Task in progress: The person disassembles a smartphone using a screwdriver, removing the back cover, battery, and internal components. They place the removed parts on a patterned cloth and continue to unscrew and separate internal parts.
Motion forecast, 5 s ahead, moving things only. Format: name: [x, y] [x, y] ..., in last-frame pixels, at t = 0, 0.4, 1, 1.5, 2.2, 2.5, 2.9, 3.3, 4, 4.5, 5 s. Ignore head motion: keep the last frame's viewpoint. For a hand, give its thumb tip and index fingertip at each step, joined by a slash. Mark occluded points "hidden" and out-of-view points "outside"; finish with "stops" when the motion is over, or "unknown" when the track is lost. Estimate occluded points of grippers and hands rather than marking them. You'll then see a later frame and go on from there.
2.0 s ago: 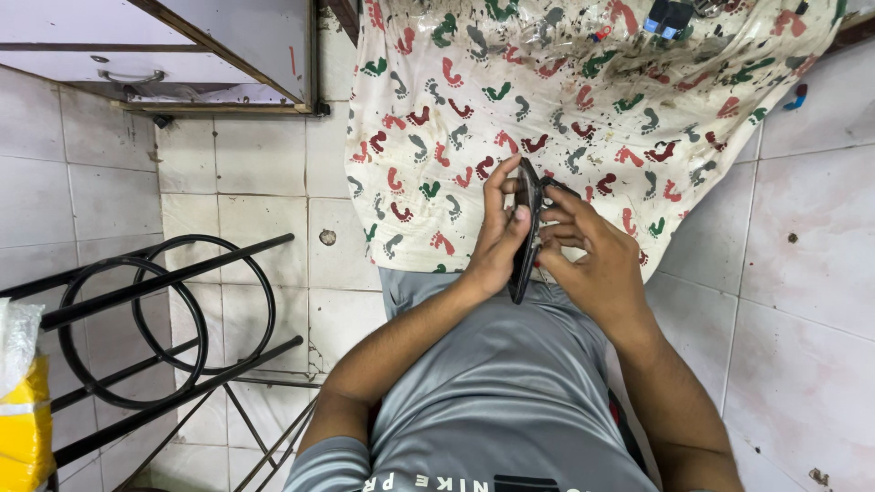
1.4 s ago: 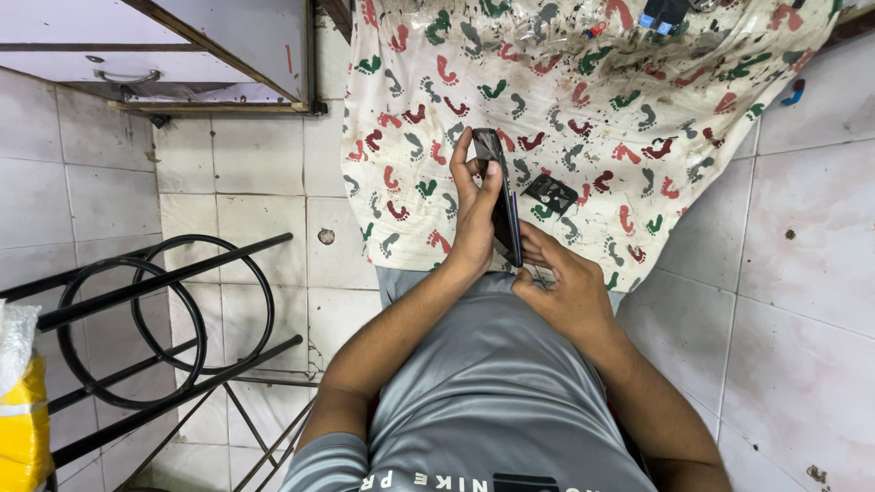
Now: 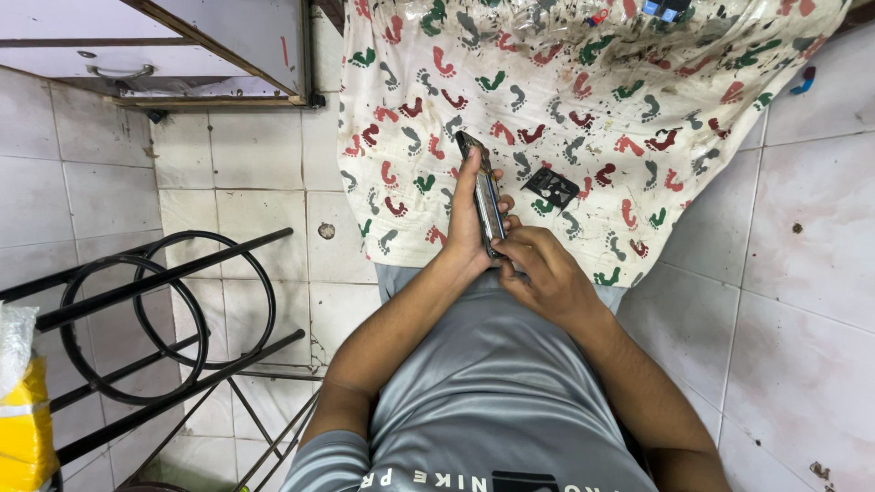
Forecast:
opened black smartphone body: [484, 200] [488, 204] [492, 204] [493, 204] [497, 203] [491, 202] [483, 203] [473, 201] [468, 204] [494, 230] [498, 229]
black plastic cover with long thin arm: [500, 238] [506, 239] [511, 230] [504, 229] [499, 263] [519, 272] [537, 275] [576, 262] [566, 171] stops
white phone battery with yellow edges: [487, 208] [491, 209] [494, 209] [494, 207] [497, 216] [493, 218] [491, 220] [482, 217] [474, 223] [495, 250] [498, 248]
phone motherboard: [473, 150] hidden hidden hidden [498, 159] [482, 156] [464, 164] [453, 162] [456, 162] [492, 203] [499, 201]
left hand: [470, 151]/[499, 177] [478, 154]/[504, 178] [487, 159]/[496, 166] [484, 154]/[498, 167] [475, 162]/[531, 170] [456, 173]/[527, 170] [470, 200]/[518, 160] [463, 202]/[496, 151] [419, 177]/[480, 141] [456, 219]/[512, 163] [466, 218]/[518, 162]
right hand: [502, 265]/[499, 240] [510, 270]/[501, 239] [504, 267]/[506, 238] [508, 265]/[505, 238] [506, 283]/[497, 272] [519, 261]/[544, 237] [534, 246]/[544, 231] [568, 225]/[576, 216] [565, 215]/[578, 192] [514, 225]/[522, 209] [520, 225]/[543, 206]

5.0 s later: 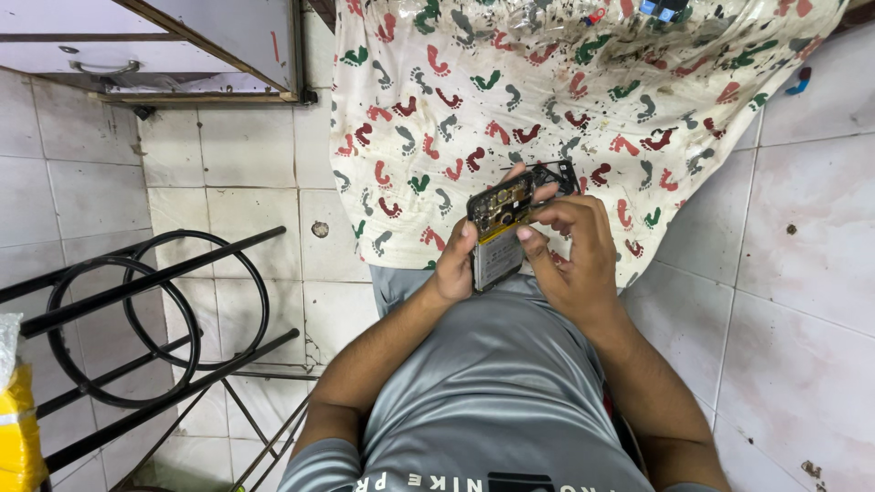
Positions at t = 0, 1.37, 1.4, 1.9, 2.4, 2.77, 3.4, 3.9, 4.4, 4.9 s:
opened black smartphone body: [499, 235] [437, 209] [435, 209] [441, 212] [486, 243] [501, 265] [501, 271] [499, 270] [486, 257] [486, 267]
white phone battery with yellow edges: [499, 254] [480, 260] [480, 264] [595, 254] [562, 248] stops
red and yellow screwdriver: [522, 244] [522, 244] [522, 244] [522, 244] hidden hidden hidden hidden [544, 248] [543, 201]
phone motherboard: [500, 206] [407, 190] [405, 190] [419, 177] [481, 202] [499, 226] [509, 235] [509, 234] [493, 214] [493, 226]
left hand: [467, 225]/[519, 166] [379, 218]/[437, 155] [373, 216]/[433, 154] [367, 183]/[454, 142] [424, 192]/[528, 183] [463, 207]/[521, 237] [487, 223]/[520, 263] [481, 228]/[521, 239] [456, 207]/[539, 213] [450, 219]/[535, 219]
right hand: [521, 231]/[545, 212] [520, 280]/[530, 271] [520, 282]/[529, 272] [621, 212]/[626, 207] [547, 259]/[569, 219] [496, 261]/[510, 202] [503, 255]/[530, 218] [495, 261]/[549, 213] [541, 253]/[545, 233] [548, 242]/[555, 180]

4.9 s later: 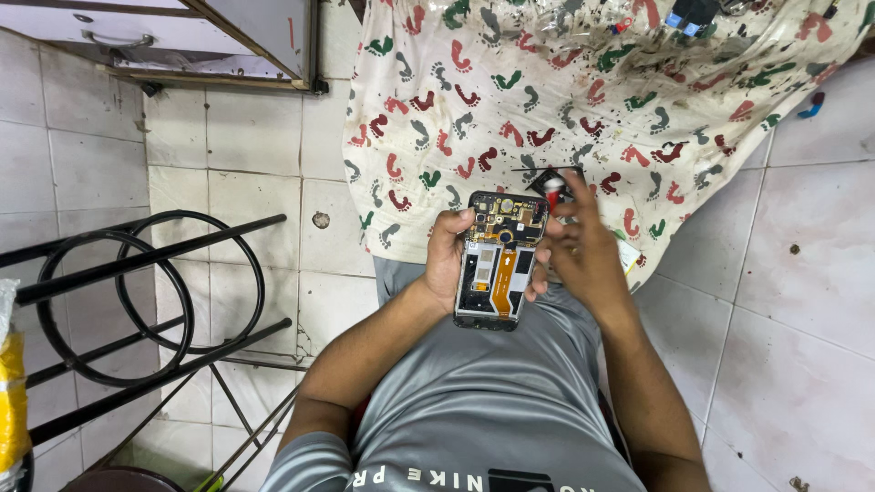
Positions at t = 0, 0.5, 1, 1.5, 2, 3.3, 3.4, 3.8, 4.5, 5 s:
opened black smartphone body: [498, 262] [505, 278] [507, 277] [508, 271] [512, 275] [515, 280] stops
red and yellow screwdriver: [552, 202] [606, 241] [602, 239] [568, 266] [593, 274] [611, 254] [611, 258] [606, 264] [574, 285] [591, 288]
phone motherboard: [507, 221] [519, 239] [521, 239] [519, 235] [529, 239] [535, 243] stops
left hand: [465, 211]/[548, 217] [484, 225]/[555, 240] [486, 225]/[556, 242] [497, 226]/[544, 235] [505, 231]/[559, 251] [507, 233]/[568, 248] [508, 233]/[567, 248] [505, 232]/[563, 249] [506, 235]/[562, 253] [511, 235]/[562, 264]
right hand: [555, 242]/[566, 181] [570, 236]/[657, 252] [571, 228]/[656, 252] [534, 252]/[565, 249] [562, 256]/[602, 247] [593, 254]/[672, 264] [594, 261]/[671, 278] [590, 261]/[666, 285] [563, 294]/[571, 261] [559, 270]/[584, 252]

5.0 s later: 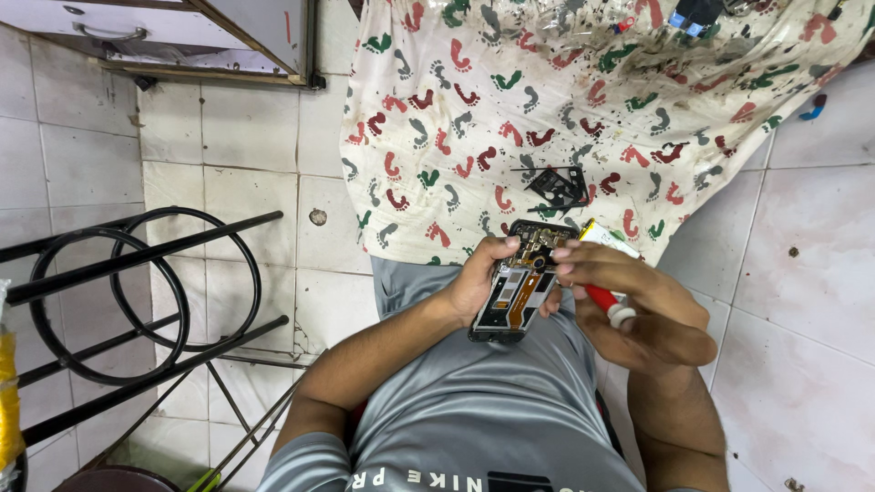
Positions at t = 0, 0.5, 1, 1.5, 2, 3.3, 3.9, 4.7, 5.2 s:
red and yellow screwdriver: [597, 294] [599, 287] [602, 280] [605, 270] [646, 247] [609, 202] [593, 196] [637, 216] [593, 223]
left hand: [515, 236]/[565, 266] [512, 237]/[564, 264] [514, 239]/[565, 266] [514, 242]/[562, 273] [514, 239]/[575, 257] [509, 236]/[583, 270] [508, 235]/[576, 263] [506, 252]/[580, 278] [514, 248]/[574, 271]
right hand: [566, 275]/[593, 258] [572, 268]/[601, 245] [577, 275]/[601, 250] [577, 264]/[664, 277] [633, 251]/[718, 253] [624, 208]/[623, 188] [609, 201]/[628, 178] [628, 238]/[616, 224] [567, 256]/[566, 245]

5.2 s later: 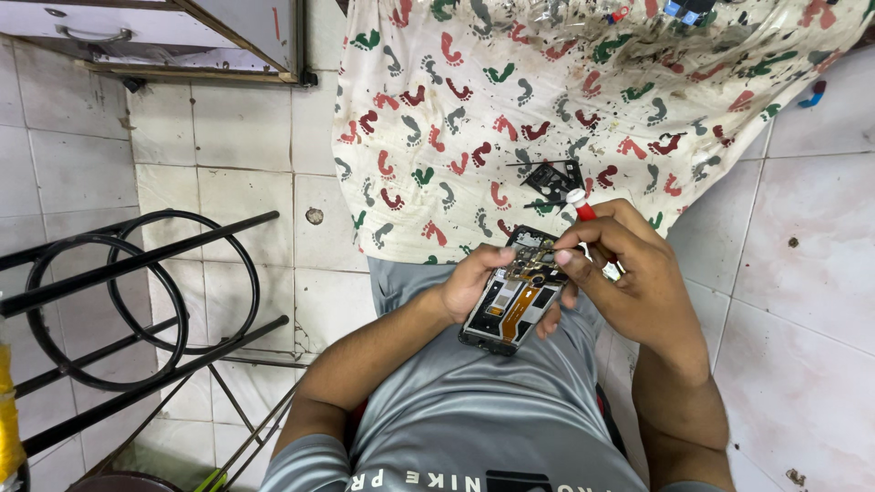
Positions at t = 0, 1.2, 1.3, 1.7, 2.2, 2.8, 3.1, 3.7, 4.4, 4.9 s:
opened black smartphone body: [517, 291] [508, 270] [508, 273] [513, 282] [517, 284] [514, 276] [512, 272] [507, 261] stops
red and yellow screwdriver: [588, 220] [593, 278] [599, 290] [596, 285] [597, 281] [587, 235] [584, 233] [585, 255] stops
phone motherboard: [537, 260] [536, 283] [538, 288] [544, 298] [551, 291] [540, 245] [538, 244] [546, 271] [552, 275] [551, 279]
left hand: [509, 246]/[570, 268] [498, 223]/[562, 238] [500, 230]/[567, 233] [515, 250]/[570, 244] [517, 233]/[575, 247] [501, 204]/[564, 241] [502, 202]/[561, 237] [491, 190]/[561, 220] [497, 188]/[569, 227] [494, 183]/[565, 225]
right hand: [562, 255]/[561, 243] [561, 300]/[564, 293] [559, 304]/[566, 302] [568, 286]/[561, 282] [573, 280]/[567, 276] [560, 254]/[559, 234] [558, 255]/[557, 236] [557, 279]/[558, 259] [569, 277]/[566, 264] [566, 282]/[561, 268]

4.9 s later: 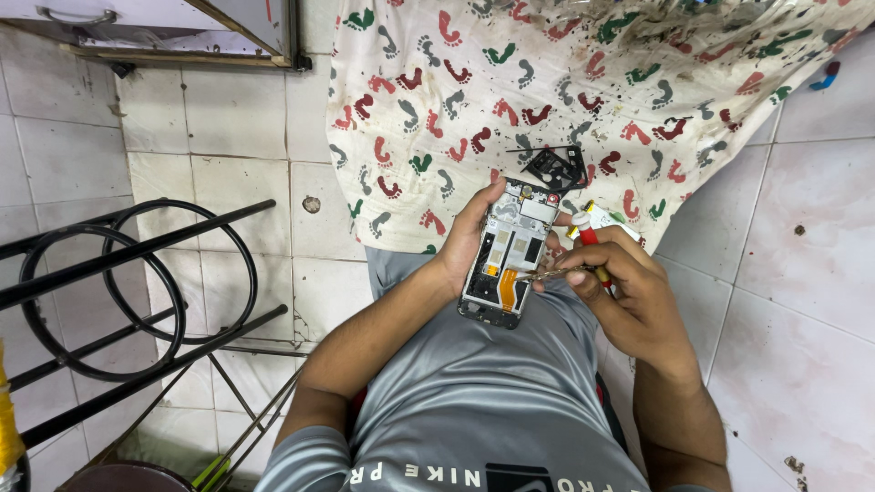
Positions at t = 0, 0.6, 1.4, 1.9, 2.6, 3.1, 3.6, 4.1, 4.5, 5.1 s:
opened black smartphone body: [509, 254] [509, 247] [507, 254] [509, 256] [510, 253] [511, 262] [514, 268] stops
red and yellow screwdriver: [593, 249] [600, 244] [566, 234] [564, 236] [573, 246] [572, 253] [573, 264] [574, 267] [577, 260] [568, 258]
phone motherboard: [552, 272] [550, 259] [539, 248] [555, 271] [500, 278] [502, 286] [514, 293] [519, 295] [503, 281] [516, 293]
left hand: [494, 173]/[567, 217] [487, 175]/[555, 199] [523, 213]/[547, 236] [521, 217]/[550, 240] [510, 208]/[558, 211] [511, 211]/[555, 228] [526, 225]/[554, 245] [531, 235]/[552, 255] [520, 215]/[560, 232] [521, 220]/[551, 248]
right hand: [568, 275]/[563, 261] [568, 263]/[571, 249] [537, 274]/[544, 236] [559, 279]/[544, 245] [547, 284]/[547, 254] [542, 276]/[546, 269] [550, 290]/[547, 285] [554, 300]/[552, 296] [543, 297]/[544, 274] [550, 285]/[547, 281]

